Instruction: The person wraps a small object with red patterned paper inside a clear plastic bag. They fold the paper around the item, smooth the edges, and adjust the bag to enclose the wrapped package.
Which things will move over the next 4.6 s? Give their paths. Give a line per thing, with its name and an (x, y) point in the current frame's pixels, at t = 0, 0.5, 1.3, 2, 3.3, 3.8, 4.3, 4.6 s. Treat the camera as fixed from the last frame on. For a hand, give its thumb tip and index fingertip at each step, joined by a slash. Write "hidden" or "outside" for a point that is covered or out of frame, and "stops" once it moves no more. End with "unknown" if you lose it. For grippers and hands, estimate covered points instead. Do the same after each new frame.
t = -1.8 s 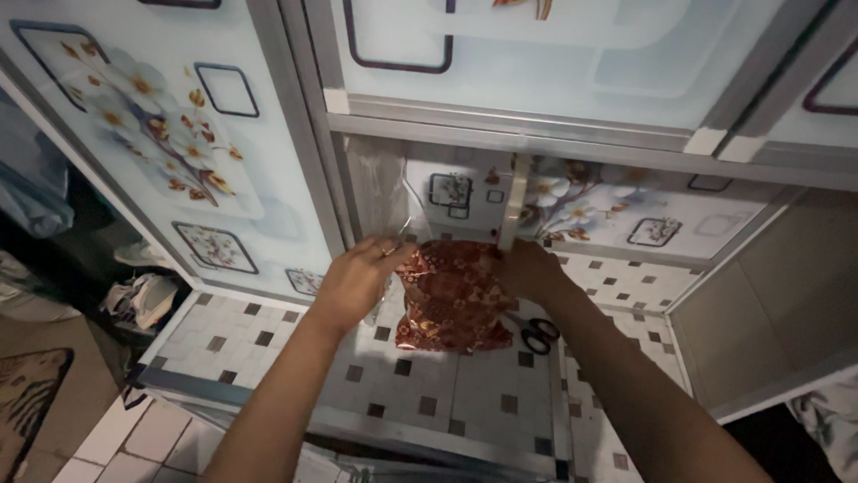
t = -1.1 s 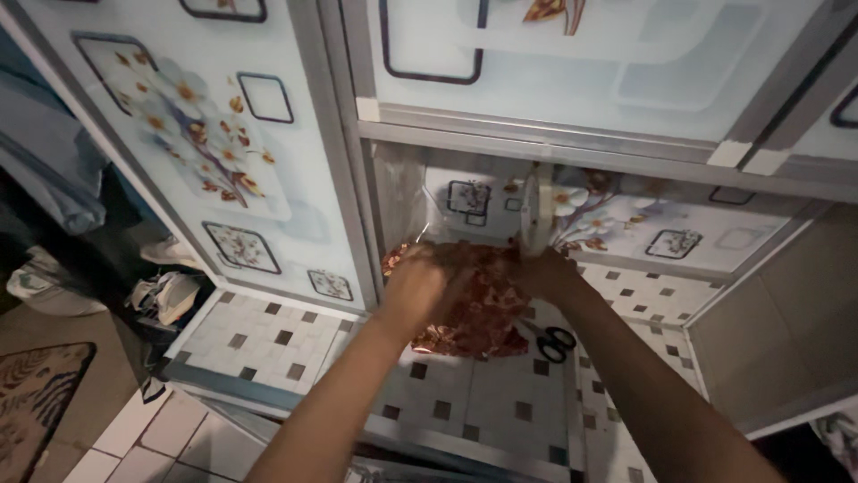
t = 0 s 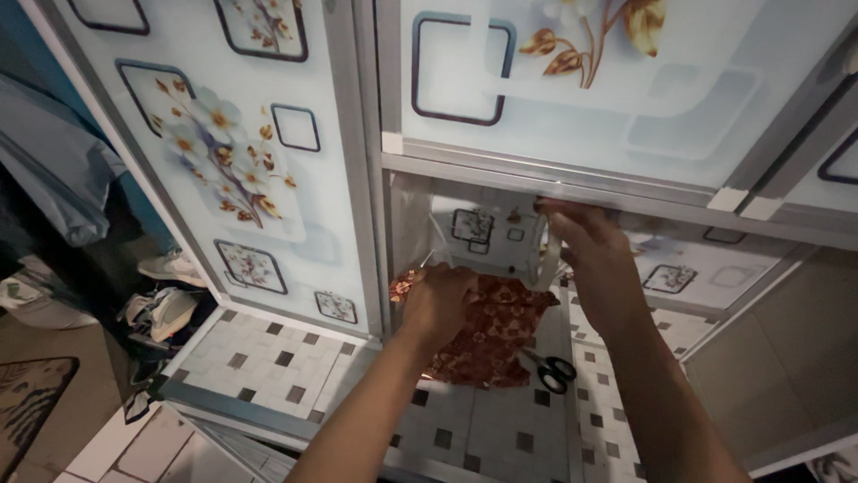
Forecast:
roll of clear tape: (544, 254) (543, 289) (496, 348) (474, 354) (476, 363) (495, 365) (495, 373) (492, 375)
left hand: (467, 293)/(469, 292) (471, 292)/(468, 292) (476, 305)/(488, 284) (478, 305)/(486, 292) (482, 314)/(488, 284) (484, 307)/(484, 288) (491, 325)/(480, 320) (484, 327)/(478, 325)
right hand: (560, 218)/(543, 208) (543, 234)/(536, 245) (500, 298)/(497, 301) (487, 310)/(489, 301) (488, 346)/(488, 337) (488, 351)/(486, 354) (490, 360)/(487, 360) (483, 355)/(485, 360)

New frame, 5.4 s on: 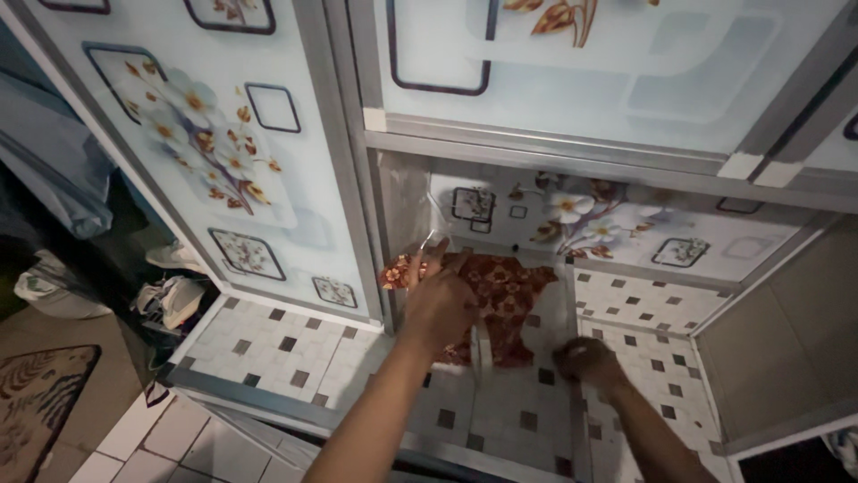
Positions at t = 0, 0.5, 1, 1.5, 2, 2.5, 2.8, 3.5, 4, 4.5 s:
roll of clear tape: (480, 349) (475, 351) (474, 354) (472, 351) (452, 350) (447, 353) (445, 334) (424, 307) (428, 329) (434, 320)
black-handled scissors: (568, 357) (538, 327) (523, 324) (523, 328) (521, 332) (491, 283) (500, 275) (469, 263) (472, 267) (479, 267)
left hand: (482, 318)/(476, 313) (480, 318)/(473, 318) (472, 313)/(472, 314) (483, 319)/(470, 314) (467, 316)/(458, 298) (471, 319)/(464, 301) (452, 311)/(443, 314) (423, 275)/(426, 275) (427, 297)/(426, 293) (427, 289)/(426, 284)
right hand: (557, 355)/(564, 348) (542, 332)/(529, 322) (540, 324)/(519, 322) (533, 326)/(519, 320) (529, 327)/(519, 329) (494, 296)/(499, 251) (495, 302)/(504, 255) (472, 279)/(469, 249) stops

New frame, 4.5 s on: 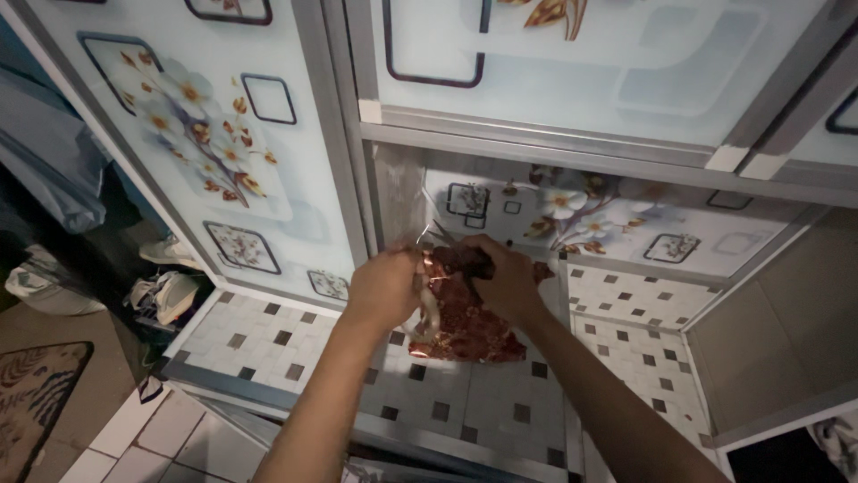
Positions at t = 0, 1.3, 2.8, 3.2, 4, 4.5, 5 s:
red patterned paper package: (466, 306) (466, 313) (464, 317) (468, 323) (460, 326) stops
roll of clear tape: (426, 315) (437, 328) (438, 312) (436, 301) (406, 318) hidden hidden
black-handled scissors: (468, 259) (464, 260) (456, 247) (459, 248) (456, 255) (449, 269) (440, 269)
left hand: (419, 284)/(418, 279) (435, 277)/(432, 280) (411, 257)/(418, 218) (422, 282)/(436, 290) (419, 315)/(417, 302) (421, 299)/(423, 303) (422, 302)/(432, 305)
right hand: (462, 273)/(463, 244) (466, 273)/(459, 246) (448, 260)/(459, 241) (449, 262)/(462, 245) (448, 269)/(458, 248) (442, 293)/(455, 250) (438, 286)/(443, 252)

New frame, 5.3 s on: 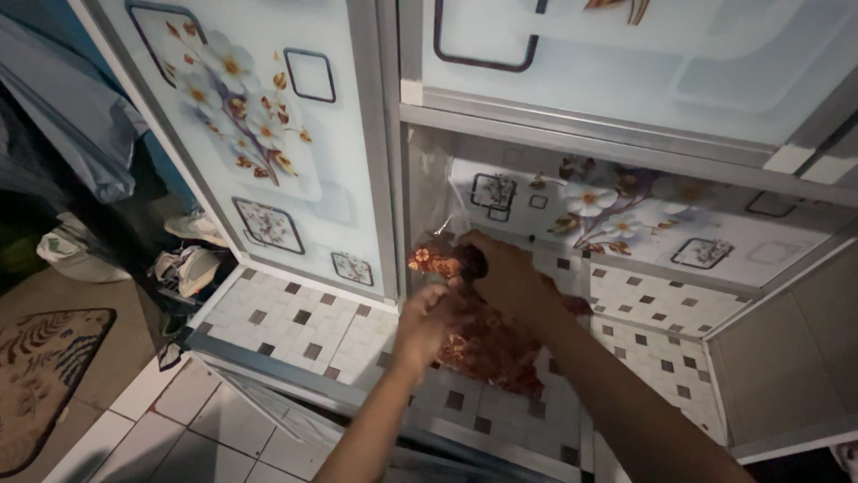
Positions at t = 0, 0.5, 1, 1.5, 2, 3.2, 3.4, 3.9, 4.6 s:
red patterned paper package: (491, 326) (497, 312) (495, 310) (500, 299) (500, 299) (500, 305) (503, 310) (498, 332) (526, 336)
roll of clear tape: hidden (439, 339) hidden hidden hidden (443, 347) (440, 342) (442, 344) (410, 328)
black-handled scissors: (465, 259) (459, 264) (478, 282) (495, 326) (489, 319) (479, 240) (483, 246) (489, 260) (591, 277)
left hand: (454, 295)/(463, 298) (455, 292)/(463, 299) (453, 291)/(460, 291) (454, 293)/(460, 298) (453, 297)/(462, 299) (460, 316)/(462, 318) (454, 309)/(459, 312) (462, 322)/(466, 322) (428, 294)/(434, 293)
right hand: (470, 276)/(463, 244) (465, 284)/(447, 245) (485, 294)/(470, 266) (492, 334)/(499, 346) (482, 326)/(487, 339) (482, 257)/(490, 228) (482, 269)/(493, 233) (490, 294)/(490, 244) (569, 287)/(575, 258)

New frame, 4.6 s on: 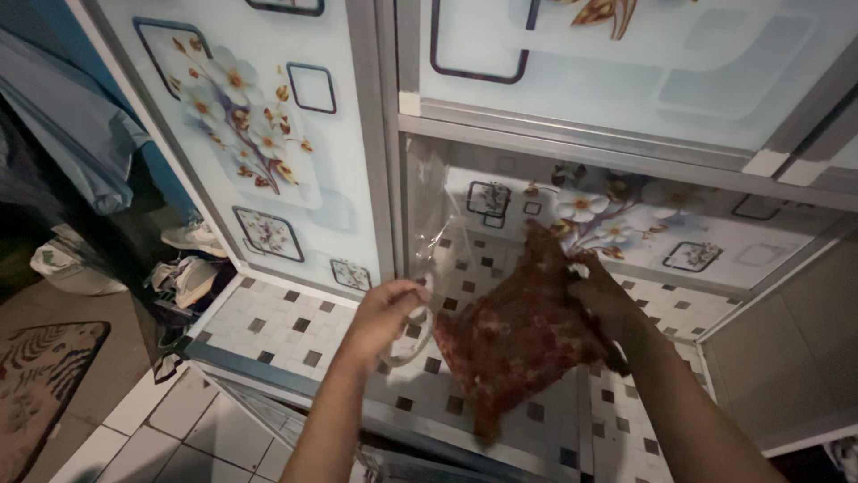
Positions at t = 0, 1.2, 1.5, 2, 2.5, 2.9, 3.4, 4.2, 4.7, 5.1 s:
red patterned paper package: (520, 338) (517, 298) (519, 299) (518, 344) (493, 373) (484, 375) (485, 361) (494, 365) (487, 363) (475, 354)
roll of clear tape: (406, 331) (433, 321) (435, 321) (402, 370) (406, 374) (419, 362) (435, 350) (448, 362) (450, 334) (442, 317)
black-handled scissors: (582, 279) (591, 312) (597, 314) (603, 331) (560, 346) (546, 340) (523, 329) (564, 336) (563, 343) (561, 352)
left hand: (423, 297)/(429, 297) (446, 290)/(453, 287) (449, 294)/(453, 294) (421, 333)/(425, 334) (444, 357)/(447, 355) (457, 345)/(459, 344) (463, 312)/(463, 318) (476, 315)/(465, 320) (467, 297)/(465, 305) (456, 275)/(456, 283)
right hand: (561, 289)/(566, 261) (597, 297)/(583, 274) (609, 296)/(588, 292) (580, 342)/(565, 337) (547, 346)/(547, 323) (536, 350)/(540, 332) (515, 348)/(530, 316) (551, 356)/(566, 331) (518, 349)/(519, 329) (471, 374)/(460, 325)

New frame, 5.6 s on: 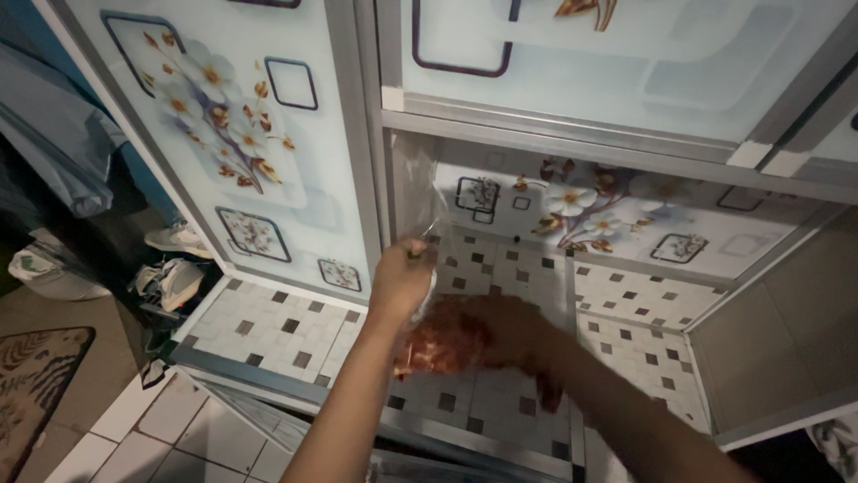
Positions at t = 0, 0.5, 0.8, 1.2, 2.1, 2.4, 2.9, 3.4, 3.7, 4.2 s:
red patterned paper package: (466, 341) (465, 347) (470, 343) (485, 333) (489, 312) (488, 303) (487, 301) (474, 300) stops
roll of clear tape: (424, 293) (422, 323) (429, 309) (434, 314) (444, 337) (449, 327) (448, 327) (441, 328) (439, 335) (450, 332)
left hand: (433, 250)/(434, 254) (435, 277)/(433, 285) (438, 269)/(443, 271) (453, 267)/(455, 264) (473, 302)/(479, 299) (471, 298)/(478, 296) (474, 289)/(471, 295) (463, 294)/(470, 301) (464, 300)/(468, 309) (476, 296)/(480, 294)
right hand: (474, 363)/(454, 307) (472, 377)/(457, 318) (481, 372)/(457, 306) (484, 347)/(465, 313) (498, 296)/(489, 288) (541, 246)/(516, 252) (537, 277)/(523, 274) (490, 293)/(496, 267) (490, 300)/(494, 269) (489, 297)/(497, 277)

